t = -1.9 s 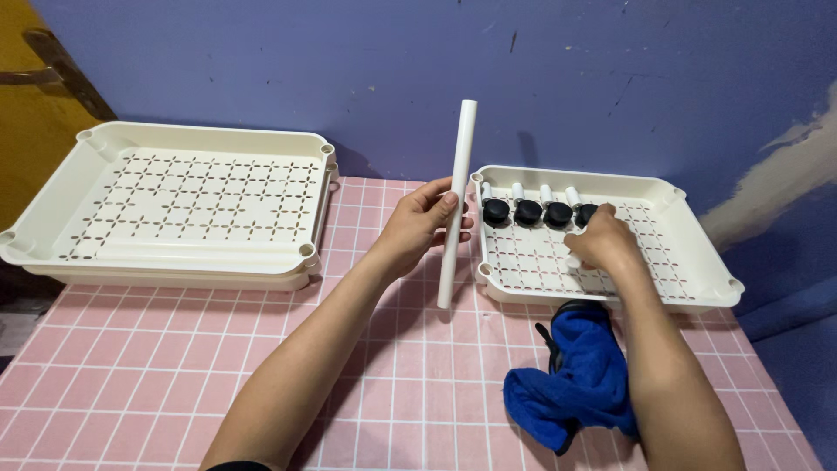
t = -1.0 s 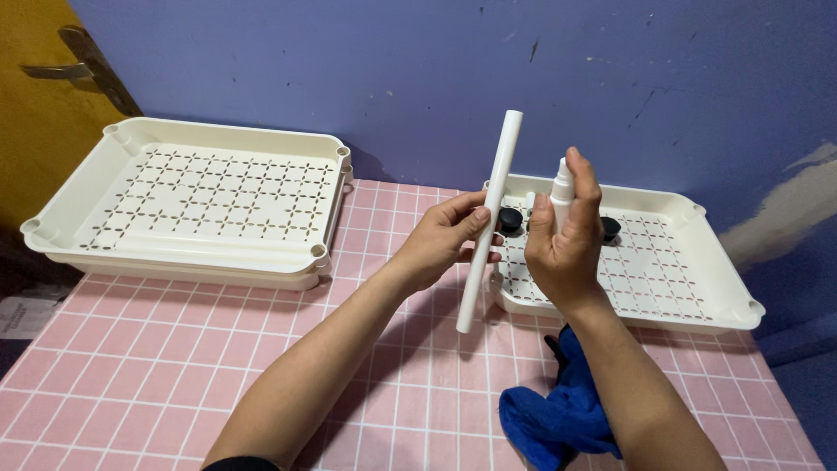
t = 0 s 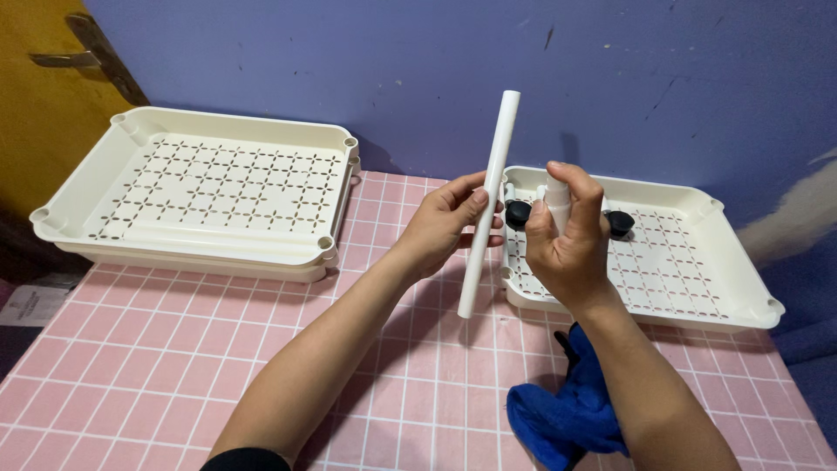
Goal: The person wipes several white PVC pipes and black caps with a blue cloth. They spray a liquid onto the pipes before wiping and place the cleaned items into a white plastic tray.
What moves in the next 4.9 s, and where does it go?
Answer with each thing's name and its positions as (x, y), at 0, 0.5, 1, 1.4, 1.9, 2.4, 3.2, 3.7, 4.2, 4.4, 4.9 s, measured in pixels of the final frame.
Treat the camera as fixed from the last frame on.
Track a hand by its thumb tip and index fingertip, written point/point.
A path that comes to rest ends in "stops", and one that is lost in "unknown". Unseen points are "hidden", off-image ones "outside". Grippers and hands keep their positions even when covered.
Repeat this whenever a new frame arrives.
white PVC pipe: (489, 204) (471, 182) (470, 182) (491, 200) (493, 210) (480, 201) (473, 206) (478, 205) (481, 207) (480, 206) (476, 196)
small white spray bottle: (558, 209) (508, 229) (516, 259) (580, 196) (618, 189) (555, 208) (572, 194) (542, 230) (537, 227) (539, 223) (552, 227)
left hand: (484, 193)/(497, 179) (460, 171)/(476, 160) (460, 168)/(478, 159) (491, 190)/(504, 183) (490, 193)/(503, 192) (471, 180)/(492, 183) (465, 180)/(486, 180) (466, 184)/(488, 182) (474, 185)/(492, 190) (476, 186)/(493, 190) (472, 185)/(485, 176)
right hand: (543, 199)/(560, 168) (506, 238)/(491, 198) (506, 267)/(471, 230) (560, 198)/(571, 159) (587, 190)/(613, 151) (532, 222)/(525, 179) (544, 203)/(545, 165) (531, 232)/(545, 215) (545, 214)/(573, 181) (537, 233)/(553, 209) (573, 437)/(572, 405)

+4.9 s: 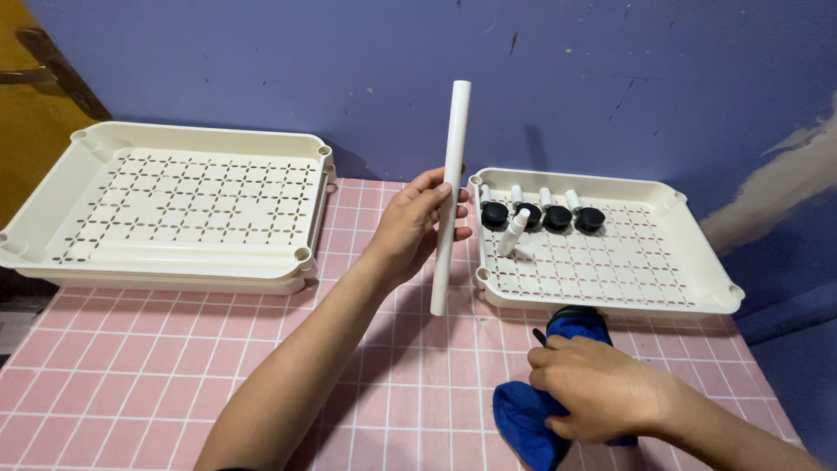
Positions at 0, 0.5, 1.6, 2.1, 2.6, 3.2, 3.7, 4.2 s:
white PVC pipe: (450, 198) (454, 193) (471, 268) (476, 259) (494, 266) (526, 267) (457, 263) (473, 198)
blue cloth: (556, 390) (533, 300) (541, 282) (536, 293) (547, 304) (575, 295) (566, 337) (528, 361)
left hand: (445, 187)/(458, 177) (449, 175)/(468, 167) (458, 272)/(478, 261) (462, 289)/(457, 244) (462, 296)/(450, 263) (465, 300)/(457, 287) (445, 265)/(444, 265) (479, 260)/(464, 242)
right hand: (555, 428)/(553, 397) (571, 274)/(555, 250) (537, 231)/(535, 206) (528, 245)/(518, 211) (512, 250)/(515, 236) (540, 242)/(546, 233) (499, 293)/(527, 270) (491, 302)/(508, 301)

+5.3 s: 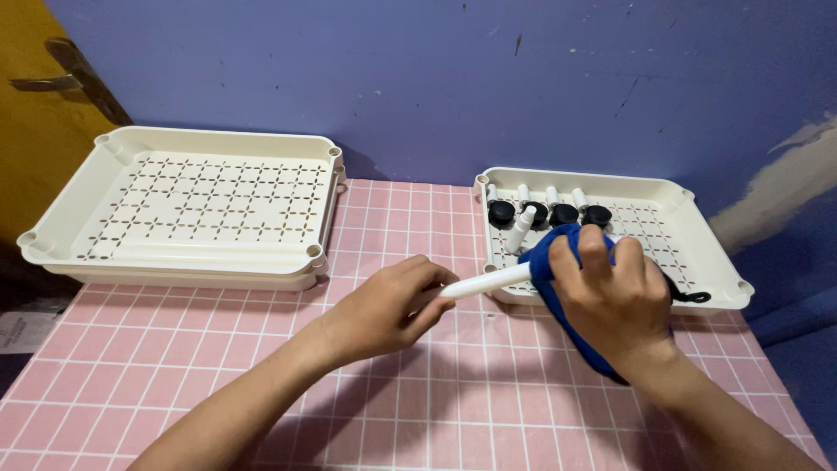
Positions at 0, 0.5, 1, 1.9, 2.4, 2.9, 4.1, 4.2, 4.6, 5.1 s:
white PVC pipe: (507, 277) (501, 181) (493, 172) (544, 270) (547, 281) (485, 260) (530, 257) (524, 278) (516, 253) (496, 198)
blue cloth: (582, 301) (575, 322) (523, 318) (560, 296) (560, 301) (600, 358) (532, 297) (541, 305) (583, 266) (492, 294)
left hand: (448, 306)/(452, 285) (479, 291)/(458, 245) (483, 253)/(474, 295) (451, 271)/(457, 248) (448, 279)/(433, 276) (387, 222)/(397, 211) (473, 301)/(486, 291) (468, 312)/(478, 303) (441, 304)/(456, 290) (431, 213)/(468, 221)
right hand: (546, 254)/(569, 242) (533, 266)/(558, 261) (503, 265)/(518, 264) (523, 277)/(550, 265) (524, 270)/(542, 268) (567, 315)/(577, 294) (494, 293)/(491, 273) (520, 272)/(513, 260) (589, 222)/(597, 191) (482, 261)/(465, 216)

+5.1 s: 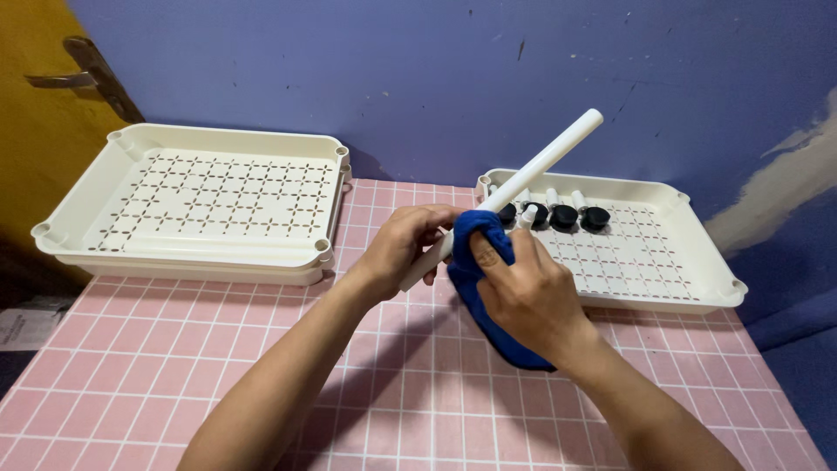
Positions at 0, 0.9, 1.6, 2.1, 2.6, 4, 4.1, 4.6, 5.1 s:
white PVC pipe: (502, 198) (479, 183) (494, 202) (490, 204) (484, 195) (474, 195) (464, 195) (487, 196) (497, 222)
blue cloth: (497, 290) (463, 284) (546, 253) (526, 265) (481, 294) (459, 291) (430, 311) (475, 289) (566, 240)
left hand: (439, 211)/(473, 220) (443, 210)/(468, 194) (454, 224)/(479, 208) (450, 224)/(478, 213) (443, 219)/(471, 206) (445, 210)/(467, 202) (440, 208)/(463, 194) (447, 216)/(473, 209) (465, 233)/(487, 234)
right hand: (487, 259)/(472, 214) (460, 280)/(420, 259) (546, 222)/(539, 161) (526, 235)/(509, 180) (472, 275)/(447, 231) (459, 289)/(437, 248) (446, 311)/(413, 277) (475, 264)/(453, 227) (567, 206)/(584, 148)

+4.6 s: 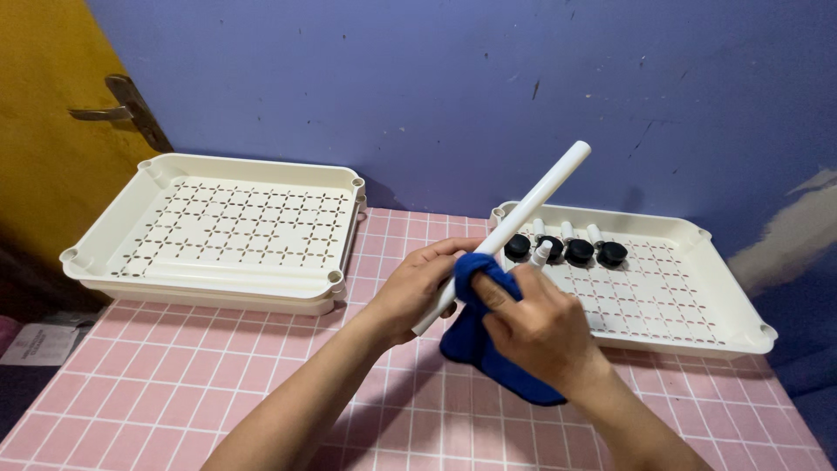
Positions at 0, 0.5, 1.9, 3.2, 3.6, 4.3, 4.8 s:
white PVC pipe: (502, 235) (512, 261) (518, 264) (513, 265) (523, 260) (517, 264) (531, 245)
blue cloth: (490, 330) (582, 281) (593, 276) (557, 289) (519, 287) (592, 299) (609, 297)
left hand: (463, 254)/(489, 247) (480, 272)/(502, 272) (486, 277)/(508, 273) (493, 287)/(508, 270) (486, 276)/(505, 278) (472, 288)/(459, 262) (436, 252)/(429, 249)
right hand: (490, 303)/(468, 266) (584, 246)/(599, 190) (606, 237)/(622, 181) (567, 254)/(567, 206) (513, 286)/(499, 260) (599, 251)/(600, 233) (609, 248)/(617, 232)

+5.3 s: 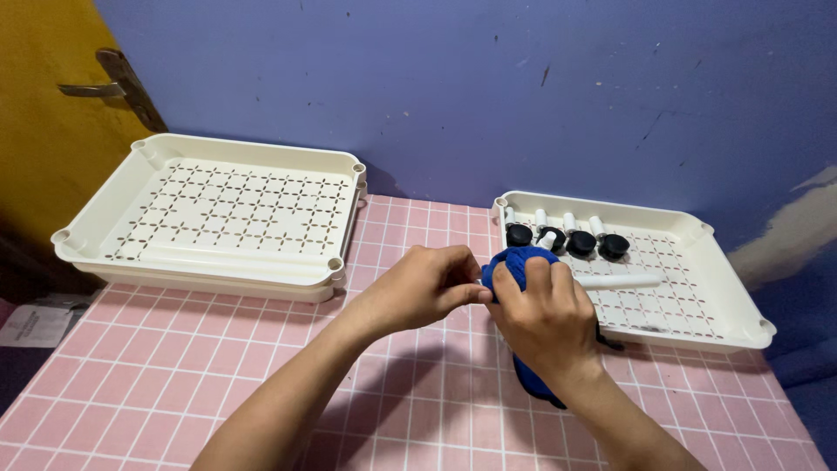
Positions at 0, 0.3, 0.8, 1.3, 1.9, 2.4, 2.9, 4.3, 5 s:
white PVC pipe: (556, 281) (564, 279) (506, 245) (472, 212) (453, 215) (513, 257) (511, 256) (499, 254) (474, 230)
blue cloth: (530, 311) (532, 312) (569, 313) (545, 354) (537, 372) (555, 283) (561, 281) (526, 305) (449, 330)
left hand: (484, 296)/(470, 288) (473, 288)/(460, 284) (408, 237)/(400, 227) (430, 214)/(420, 205) (451, 230)/(464, 224) (479, 271)/(504, 268) (489, 276)/(503, 262) (481, 253)/(498, 250) (455, 235)/(483, 235)
right hand: (494, 283)/(501, 271) (497, 274)/(519, 269) (555, 277)/(570, 254) (510, 297)/(532, 288) (500, 328)/(496, 304) (571, 250)/(564, 196) (571, 247)/(569, 192) (523, 273)/(505, 235) (460, 339)/(429, 311)

